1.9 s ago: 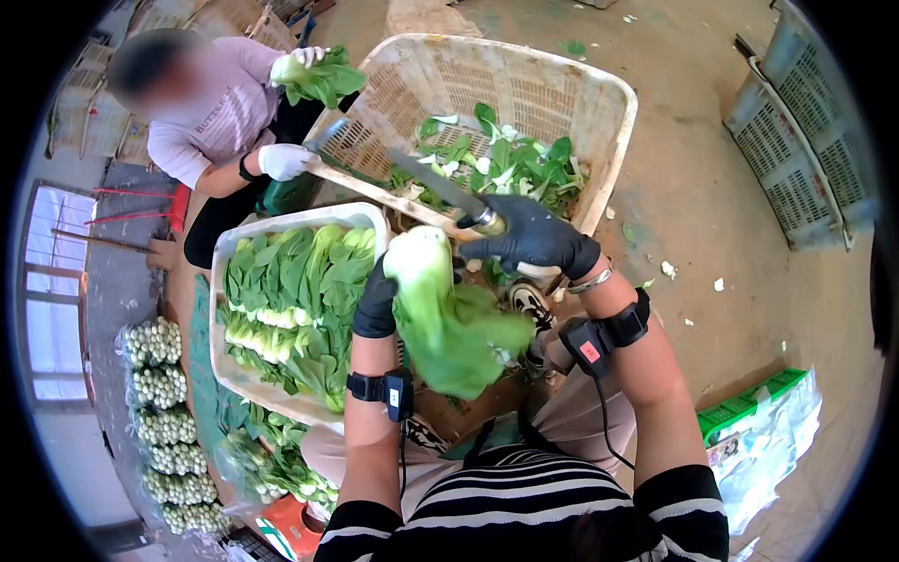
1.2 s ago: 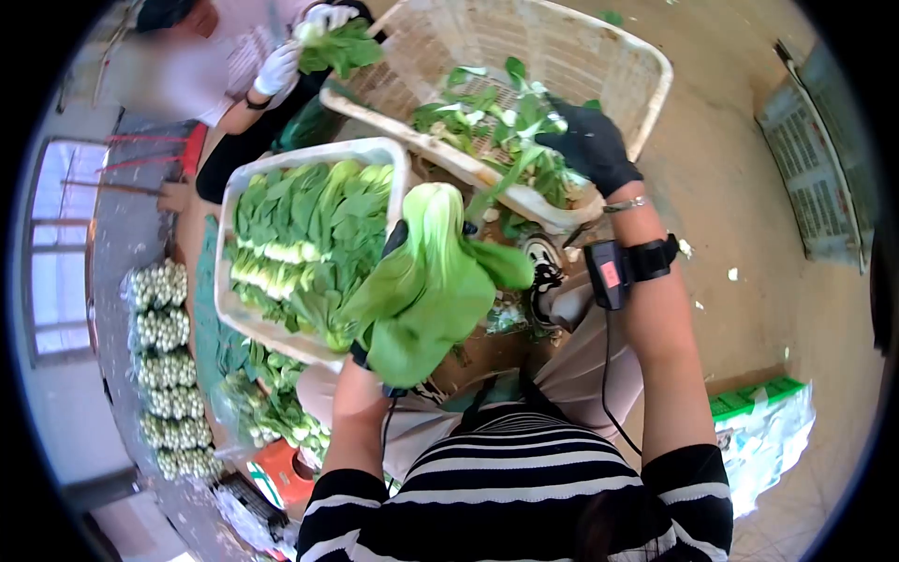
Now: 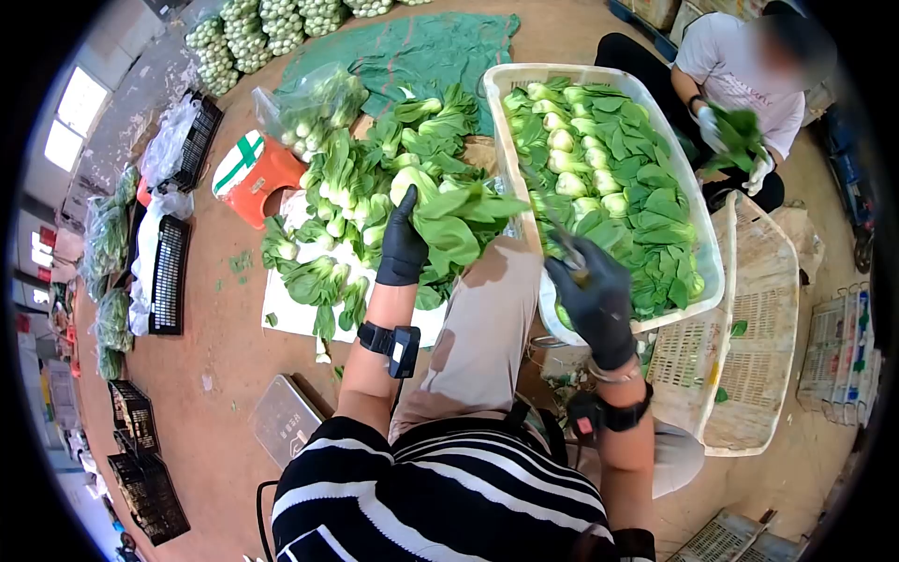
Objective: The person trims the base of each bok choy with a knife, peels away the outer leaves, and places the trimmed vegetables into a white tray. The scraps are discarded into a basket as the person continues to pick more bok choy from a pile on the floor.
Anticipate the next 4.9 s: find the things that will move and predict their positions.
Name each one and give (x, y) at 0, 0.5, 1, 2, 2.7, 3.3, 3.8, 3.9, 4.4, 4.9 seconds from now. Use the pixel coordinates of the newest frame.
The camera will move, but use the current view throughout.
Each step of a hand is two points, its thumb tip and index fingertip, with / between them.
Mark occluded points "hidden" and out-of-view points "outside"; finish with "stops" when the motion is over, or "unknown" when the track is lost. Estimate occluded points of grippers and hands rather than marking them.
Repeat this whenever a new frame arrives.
knife with steel blade: (565, 246) (610, 201) (774, 408) (722, 331) (742, 377) (742, 386) (759, 384) (756, 382) (778, 400) (782, 398)
bok choy with broad leaves: (442, 214) (449, 233) (393, 220) hidden hidden hidden hidden hidden hidden hidden
large leafy bok choy: hidden hidden hidden (687, 266) (707, 388) (729, 387) (745, 388) (742, 387) (753, 386) (738, 399)
left hand: (414, 186)/(434, 177) (403, 210)/(411, 199) (343, 214)/(347, 205) (671, 289)/(667, 279) (689, 395)/(735, 368) (729, 399)/(754, 366) (744, 400)/(765, 370) (742, 399)/(762, 369) (753, 397)/(779, 366) (741, 401)/(757, 394)
right hand: (552, 260)/(566, 247) (563, 234)/(568, 224) (755, 402)/(755, 403) (688, 355)/(720, 332) (717, 396)/(723, 383) (739, 411)/(740, 410) (754, 406)/(753, 406) (751, 406)/(751, 404) (764, 413)/(764, 405) (765, 413)/(775, 401)

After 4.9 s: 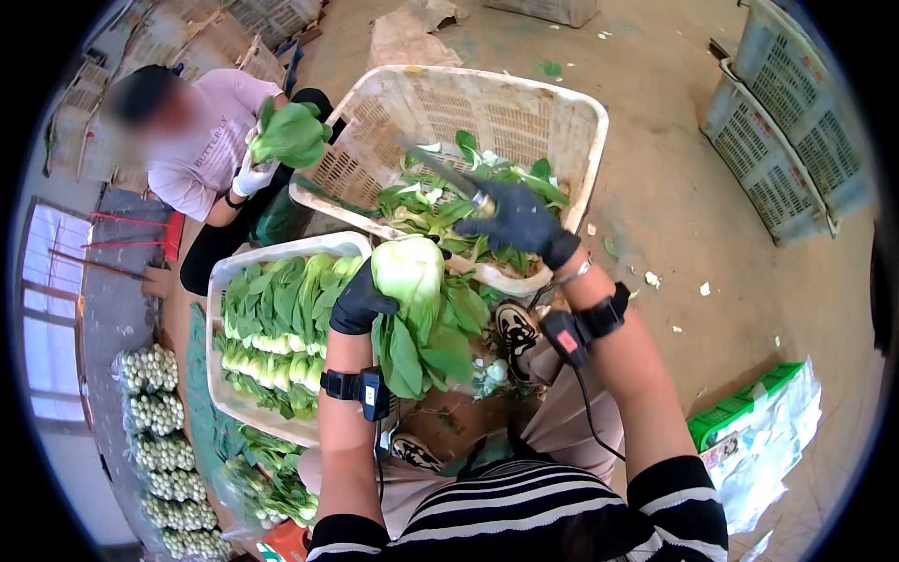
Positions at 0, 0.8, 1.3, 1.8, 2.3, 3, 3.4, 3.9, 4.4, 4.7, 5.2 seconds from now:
knife with steel blade: (452, 177) (425, 212) (461, 213) (417, 250) (405, 276) (375, 295) (365, 309) (403, 230) (468, 193) (419, 314) hidden
large leafy bok choy: (417, 306) (435, 314) (431, 306) (452, 341) (431, 362) (421, 379) (424, 393) (437, 361) (333, 354) (275, 508) (335, 534)
left hand: (421, 301)/(433, 245) (437, 313)/(415, 255) (437, 315)/(407, 255) (432, 325)/(438, 270) (423, 346)/(434, 309) (408, 356)/(425, 314) (382, 369)/(404, 352) (388, 361)/(409, 342) (338, 396)/(351, 371) (268, 508)/(265, 491) (317, 540)/(316, 529)
right hand: (463, 226)/(462, 186) (451, 243)/(455, 210) (461, 227)/(464, 210) (444, 294)/(447, 272) (448, 308)/(452, 289) (406, 323)/(413, 302) (403, 322)/(406, 308) (431, 266)/(430, 258) (486, 213)/(482, 202) (432, 339)/(441, 330) (526, 373)/(527, 359)

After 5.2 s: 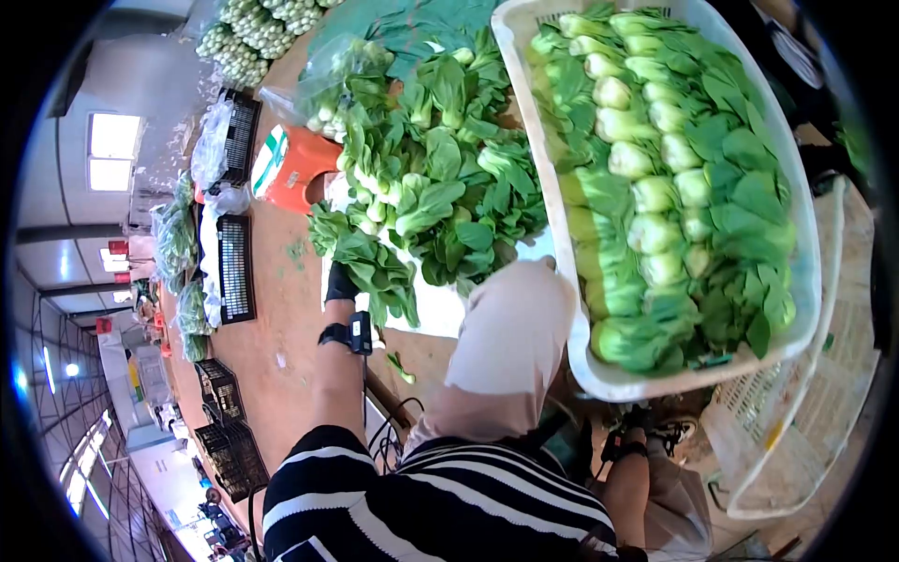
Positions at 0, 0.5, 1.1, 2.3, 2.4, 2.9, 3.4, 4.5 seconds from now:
knife with steel blade: hidden hidden (721, 460) (827, 448) (828, 451) (816, 497) (799, 477) (793, 498)
bok choy with pale stalk: hidden hidden hidden (781, 310) (797, 333) (779, 500) (785, 466) (765, 497)
left hand: (345, 238)/(361, 230) (352, 209)/(354, 211) (383, 190)/(368, 182) (780, 323)/(801, 304) (789, 344)/(823, 320) (763, 509)/(811, 470) (776, 477)/(803, 453) (764, 507)/(792, 479)
right hand: (621, 412)/(633, 407) (637, 415)/(650, 411) (696, 480)/(704, 485) (812, 462)/(818, 454) (810, 463)/(816, 453) (780, 517)/(813, 482) (782, 498)/(783, 499) (785, 508)/(792, 499)

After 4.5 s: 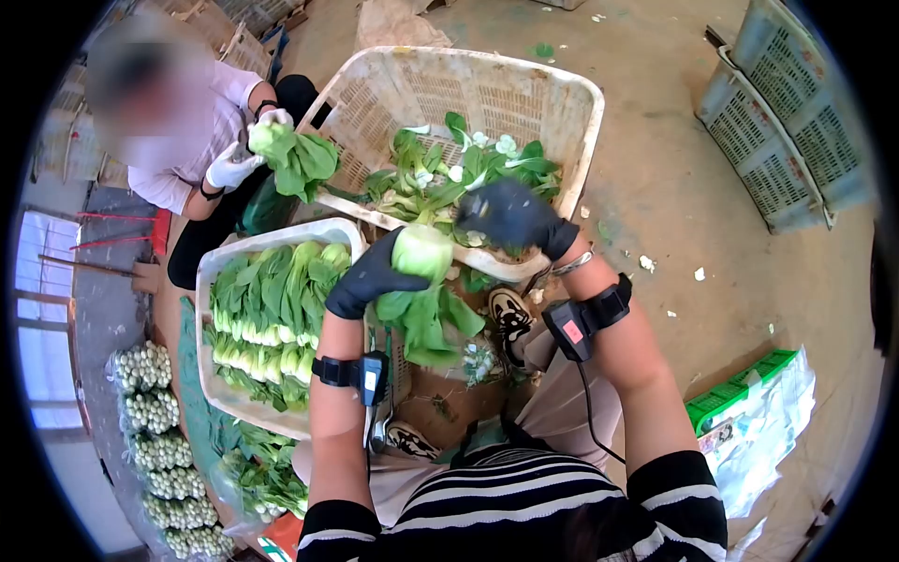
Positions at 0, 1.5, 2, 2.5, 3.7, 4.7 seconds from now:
knife with steel blade: (457, 208) (417, 246) (397, 231) (417, 214) (354, 291) (410, 220)
bok choy with pale stalk: (426, 285) (429, 318) (396, 335) (432, 340) (387, 376) (324, 487)
left hand: (426, 289)/(429, 233) (436, 303)/(430, 253) (370, 299)/(400, 277) (411, 313)/(423, 271) (374, 323)/(400, 321) (328, 501)/(325, 498)
right hand: (469, 217)/(469, 201) (426, 278)/(429, 251) (418, 277)/(422, 257) (427, 260)/(432, 250) (378, 330)/(375, 310) (413, 238)/(417, 234)

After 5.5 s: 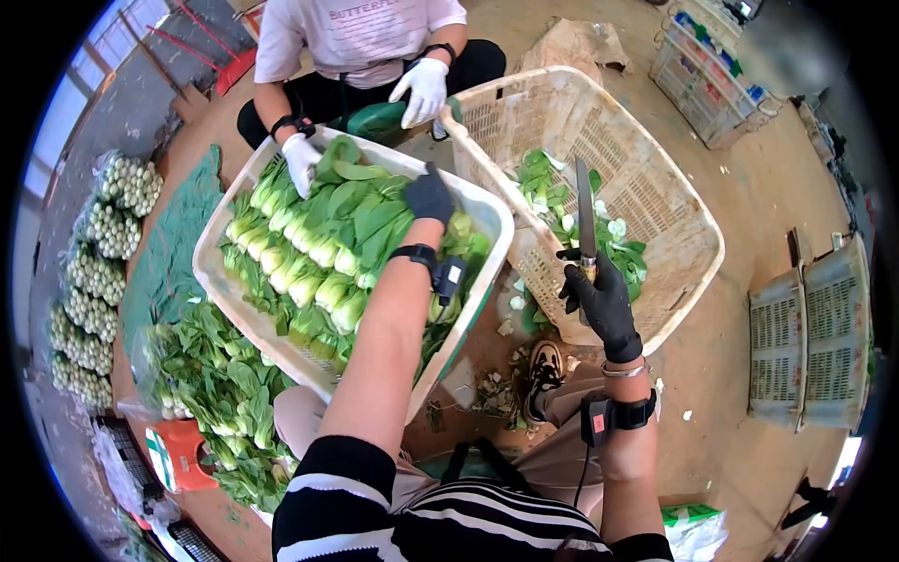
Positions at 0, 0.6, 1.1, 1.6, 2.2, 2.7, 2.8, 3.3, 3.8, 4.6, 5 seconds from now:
knife with steel blade: (586, 225) (621, 237) (592, 266) (588, 274) (616, 286) (648, 290) (653, 266) (650, 260) (673, 255) (670, 260) (670, 250)
bok choy with long leaves: (393, 214) (420, 204) (554, 315) (590, 273) (608, 274) (619, 234) (612, 248) (612, 312) (603, 340) (584, 337) (620, 342)
left hand: (446, 185)/(432, 168) (445, 215)/(429, 180) (560, 352)/(562, 241) (603, 304)/(596, 246) (617, 300)/(611, 248) (632, 260)/(624, 202) (626, 269)/(617, 214) (632, 276)/(620, 258) (628, 253)/(625, 264) (618, 324)/(617, 275) (632, 305)/(627, 268)
right hand: (568, 266)/(565, 255) (611, 284)/(614, 262) (572, 333)/(578, 286) (619, 299)/(626, 288) (641, 307)/(643, 304) (656, 297)/(654, 303) (656, 288)/(659, 281) (644, 303)/(644, 285) (658, 309)/(653, 281) (661, 309)/(664, 271) (652, 297)/(646, 278)

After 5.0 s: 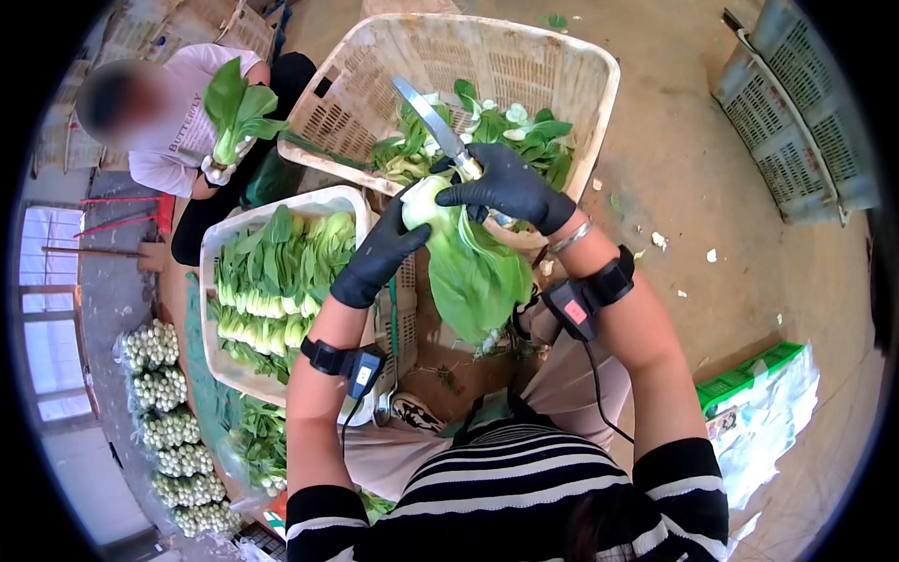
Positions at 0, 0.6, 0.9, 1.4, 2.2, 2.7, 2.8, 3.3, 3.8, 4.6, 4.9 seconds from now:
knife with steel blade: (441, 132) (428, 166) (407, 207) (446, 163) (422, 175) (448, 155) (436, 139) (381, 252) (391, 237) (419, 199) (468, 181)
bok choy with long leaves: (461, 257) (407, 272) (429, 278) (405, 286) (413, 272) (417, 302) (417, 302) (390, 277) (405, 267) (407, 248) (394, 273)
left hand: (432, 219)/(430, 179) (342, 220)/(407, 195) (405, 230)/(426, 198) (426, 285)/(426, 223) (357, 245)/(400, 213) (385, 282)/(427, 240) (376, 272)/(405, 236) (410, 255)/(398, 222) (419, 241)/(417, 221) (432, 238)/(415, 211) (409, 273)/(392, 225)
right hand: (444, 197)/(447, 176) (439, 194)/(442, 156) (435, 245)/(430, 195) (456, 184)/(460, 157) (440, 211)/(449, 192) (467, 171)/(461, 155) (466, 165)/(456, 143) (425, 238)/(428, 237) (439, 229)/(440, 226) (458, 201)/(461, 198) (488, 175)/(494, 176)

